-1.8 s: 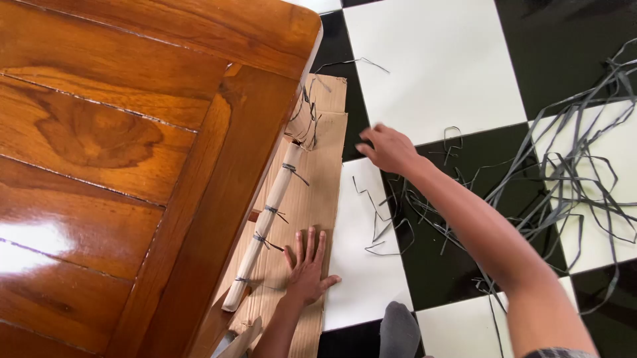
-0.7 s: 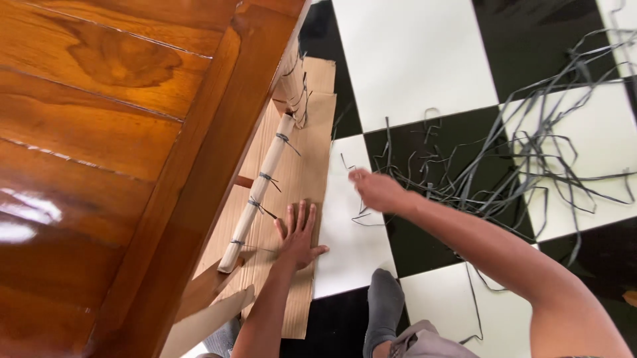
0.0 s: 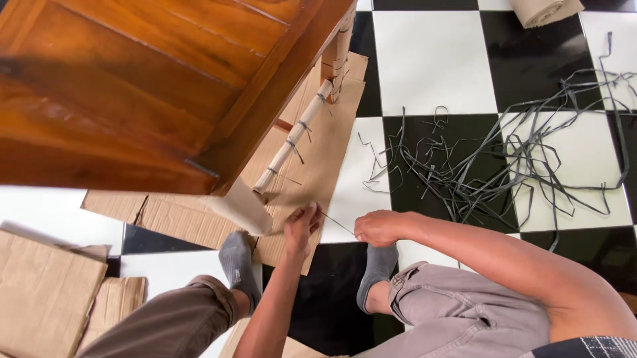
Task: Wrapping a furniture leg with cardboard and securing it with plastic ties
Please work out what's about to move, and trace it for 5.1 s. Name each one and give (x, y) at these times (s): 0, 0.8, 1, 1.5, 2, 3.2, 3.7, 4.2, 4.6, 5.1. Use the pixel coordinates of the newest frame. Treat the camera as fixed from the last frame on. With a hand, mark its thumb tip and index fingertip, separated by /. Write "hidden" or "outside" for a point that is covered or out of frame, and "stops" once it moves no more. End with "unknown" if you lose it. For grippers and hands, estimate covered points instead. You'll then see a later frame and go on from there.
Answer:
corrugated cardboard sleeve: (239, 207) (239, 207) (239, 207) (239, 207) (239, 207) (239, 207) (239, 207) (210, 222) (204, 214) (214, 213)
thin black plastic tie: (338, 224) (324, 211) (329, 211) (356, 210) stops
dark gray plastic tie: hidden hidden hidden hidden (366, 159) (282, 225) (276, 208) (245, 195) (228, 202) (236, 191)
left hand: (313, 205)/(318, 209) (332, 214)/(331, 214) (326, 211)/(325, 212) (304, 216)/(304, 215) (301, 216)/(298, 214) (269, 212)/(280, 209) (277, 217)/(285, 219) (230, 217)/(188, 221) (213, 211)/(177, 198) (229, 211)/(194, 196)
right hand: (360, 239)/(369, 239) (330, 232)/(324, 210) (336, 215)/(337, 220) (364, 188)/(361, 182) (363, 172)/(363, 165) (294, 230)/(292, 234) (272, 211)/(276, 208) (248, 194)/(246, 187) (227, 206)/(220, 197) (237, 192)/(228, 186)

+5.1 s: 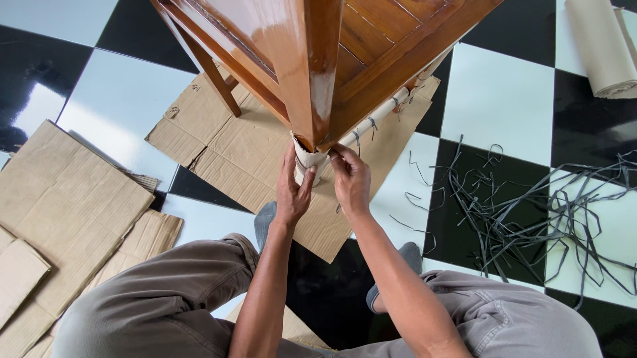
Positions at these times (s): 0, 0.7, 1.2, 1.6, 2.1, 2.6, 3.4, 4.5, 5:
dark gray plastic tie: (331, 153) (324, 161) (324, 161) (322, 162) (319, 163) (318, 162) (304, 161) (312, 161) (310, 165)
left hand: (317, 167)/(296, 140) (289, 161)/(296, 140) (288, 134)/(292, 131) (296, 132)/(301, 127) (296, 138)/(305, 133) (287, 141)/(288, 132) (290, 153)/(291, 151) (304, 161)/(305, 162) (305, 164)/(305, 165)
right hand: (333, 154)/(327, 145) (297, 167)/(305, 148) (298, 166)/(303, 148) (299, 167)/(304, 147) (297, 166)/(305, 146) (298, 166)/(307, 146) (300, 162)/(313, 145) (325, 153)/(327, 158) (314, 174)/(311, 177)

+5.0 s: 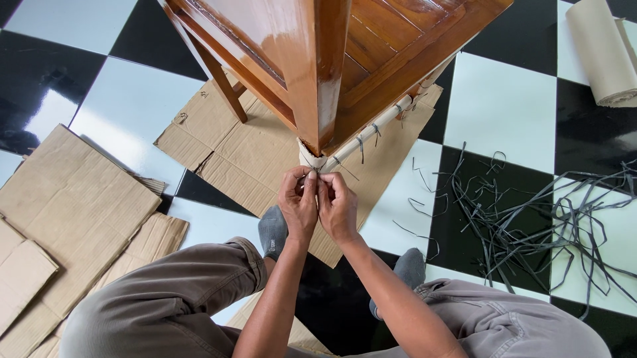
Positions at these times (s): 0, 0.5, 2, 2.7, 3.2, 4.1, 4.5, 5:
left hand: (312, 171)/(312, 172) (315, 179)/(315, 178) (318, 177)/(318, 172) (313, 180)/(313, 179) (318, 178)/(316, 179) (308, 174)/(308, 180) (290, 164)/(307, 170) (288, 162)/(308, 168)
right hand: (321, 180)/(317, 183) (306, 185)/(308, 190) (312, 186)/(316, 193) (325, 200)/(330, 206) (325, 191)/(324, 180) (315, 181)/(312, 176) (315, 176)/(315, 176) (316, 173)/(317, 177)

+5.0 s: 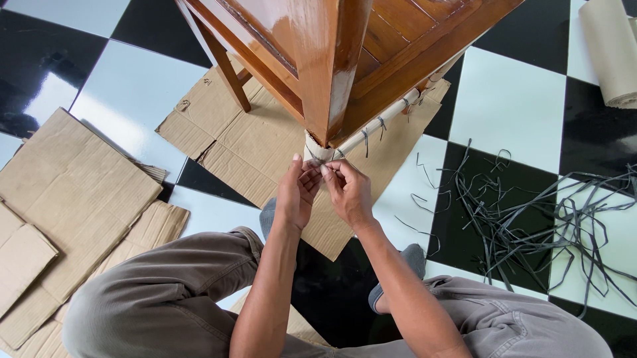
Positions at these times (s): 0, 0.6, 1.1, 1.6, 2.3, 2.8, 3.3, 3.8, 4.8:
left hand: (295, 155)/(315, 162) (315, 168)/(319, 161) (320, 174)/(318, 171) (301, 161)/(300, 162) (306, 162)/(308, 163) (295, 157)/(298, 159) (307, 165)/(311, 171) (321, 178)/(320, 181) (316, 166)/(319, 165)
right hand: (323, 167)/(324, 170) (324, 168)/(324, 170) (323, 172)/(323, 176) (329, 167)/(332, 166) (337, 161)/(339, 164) (334, 166)/(334, 169) (337, 166)/(334, 167) (325, 174)/(318, 166) (324, 166)/(325, 165)

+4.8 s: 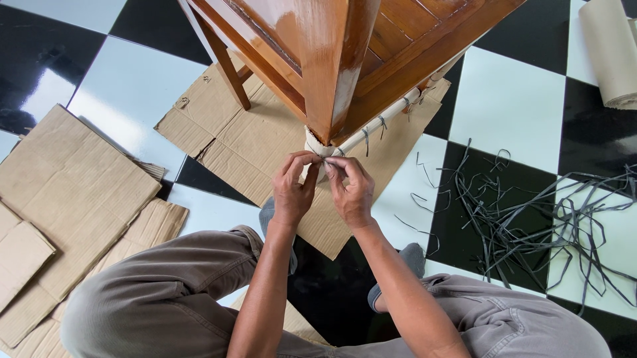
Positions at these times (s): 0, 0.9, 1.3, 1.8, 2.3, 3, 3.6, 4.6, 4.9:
left hand: (317, 162)/(319, 161) (317, 164)/(320, 163) (318, 164)/(318, 164) (319, 168)/(320, 163) (314, 166)/(319, 162) (307, 159)/(311, 156) (321, 166)/(322, 168) (322, 171)/(322, 171) (314, 168)/(316, 174)
right hand: (325, 163)/(325, 161) (328, 165)/(324, 164) (326, 168)/(325, 165) (325, 168)/(323, 166) (326, 169)/(326, 166) (328, 182)/(331, 188) (322, 186)/(324, 189) (334, 198)/(335, 201) (377, 211)/(374, 211)

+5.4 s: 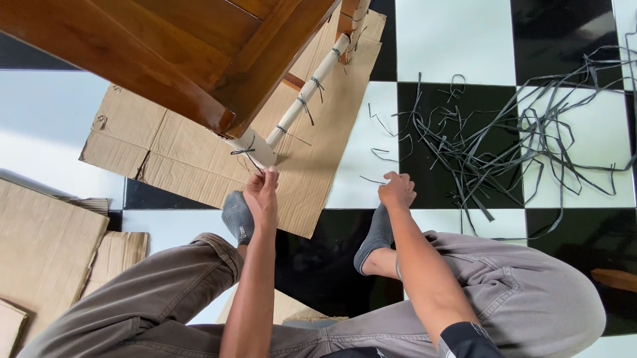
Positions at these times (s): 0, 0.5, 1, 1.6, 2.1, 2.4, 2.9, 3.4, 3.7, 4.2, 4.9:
thin black plastic tie: (379, 182) (374, 170) (314, 184) (279, 176) (262, 125) (258, 140) (251, 161) (254, 173) (258, 179) (265, 168) (271, 147)
left hand: (271, 165)/(274, 173) (320, 189)/(320, 194) (317, 183)/(315, 180) (257, 171)/(260, 178) (223, 132)/(236, 125) (228, 128)/(247, 133) (244, 164)/(245, 162) (263, 170)/(264, 170) (266, 169)/(265, 170) (271, 164)/(270, 165) (290, 162)/(288, 164)
right hand: (384, 186)/(386, 178) (377, 182)/(376, 182) (316, 186)/(315, 185) (308, 175)/(311, 174) (284, 125)/(287, 126) (263, 136)/(259, 136) (281, 153)/(283, 154) (275, 175)/(273, 169) (275, 184)/(271, 176) (287, 176)/(283, 170) (295, 146)/(297, 148)

